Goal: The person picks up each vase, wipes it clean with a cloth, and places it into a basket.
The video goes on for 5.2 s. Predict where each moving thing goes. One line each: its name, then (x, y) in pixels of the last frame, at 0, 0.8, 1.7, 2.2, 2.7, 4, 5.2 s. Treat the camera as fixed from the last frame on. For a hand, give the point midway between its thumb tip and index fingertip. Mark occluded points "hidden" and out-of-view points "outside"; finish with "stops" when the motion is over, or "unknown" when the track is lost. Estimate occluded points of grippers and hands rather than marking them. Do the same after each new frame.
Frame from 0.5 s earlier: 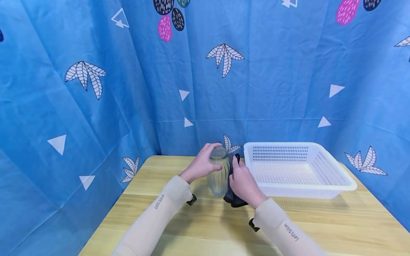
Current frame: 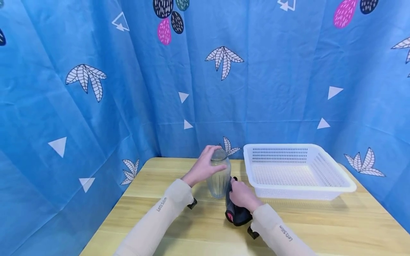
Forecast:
dark gray and pink cloth: (236, 206) (234, 183) (234, 205) (235, 188) (232, 193) (233, 183) (234, 189)
right hand: (229, 186) (231, 161) (228, 184) (231, 164) (230, 172) (229, 161) (230, 166)

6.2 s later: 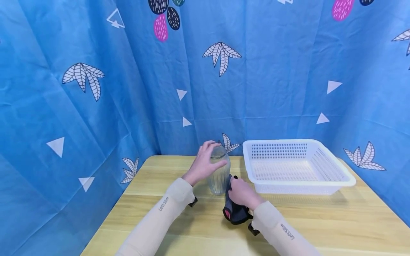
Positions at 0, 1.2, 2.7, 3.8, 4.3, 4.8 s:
dark gray and pink cloth: (234, 204) (235, 190) (232, 181) (234, 196) (232, 183) (234, 204)
right hand: (228, 185) (230, 168) (228, 160) (229, 172) (229, 162) (228, 190)

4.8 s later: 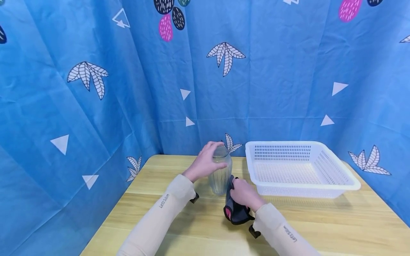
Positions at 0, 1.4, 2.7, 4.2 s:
dark gray and pink cloth: (235, 204) (233, 195) (233, 191) (235, 195)
right hand: (230, 190) (230, 176) (231, 169) (231, 175)

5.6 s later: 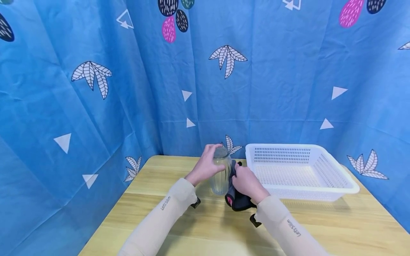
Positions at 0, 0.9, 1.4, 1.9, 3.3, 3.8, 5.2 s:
dark gray and pink cloth: (235, 191) (237, 197) (235, 184) (234, 203) (235, 203) (236, 197) (234, 196)
right hand: (231, 170) (230, 174) (231, 162) (230, 184) (231, 182) (231, 173) (230, 175)

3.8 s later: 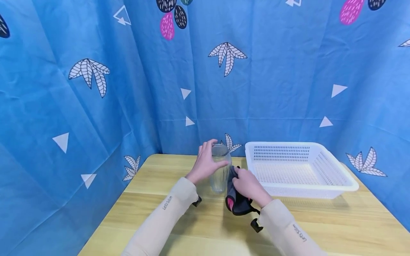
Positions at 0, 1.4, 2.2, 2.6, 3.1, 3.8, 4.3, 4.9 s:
dark gray and pink cloth: (236, 196) (234, 195) (234, 192) (234, 203) (235, 189) (234, 200) (235, 202) (234, 179)
right hand: (231, 172) (230, 174) (231, 171) (230, 184) (232, 164) (230, 181) (230, 179) (231, 157)

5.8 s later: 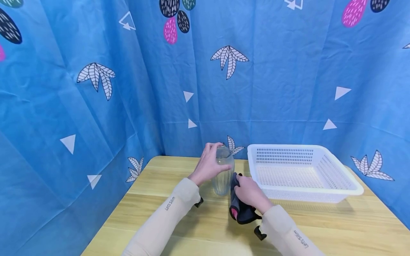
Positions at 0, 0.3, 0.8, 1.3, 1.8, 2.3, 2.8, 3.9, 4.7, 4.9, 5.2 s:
dark gray and pink cloth: (240, 203) (239, 188) (237, 185) (239, 203) (240, 198) (239, 181) (238, 202) (236, 182) (236, 199) (236, 191) (236, 178)
right hand: (233, 180) (234, 165) (234, 164) (232, 184) (232, 175) (235, 160) (233, 185) (234, 162) (232, 178) (233, 167) (233, 158)

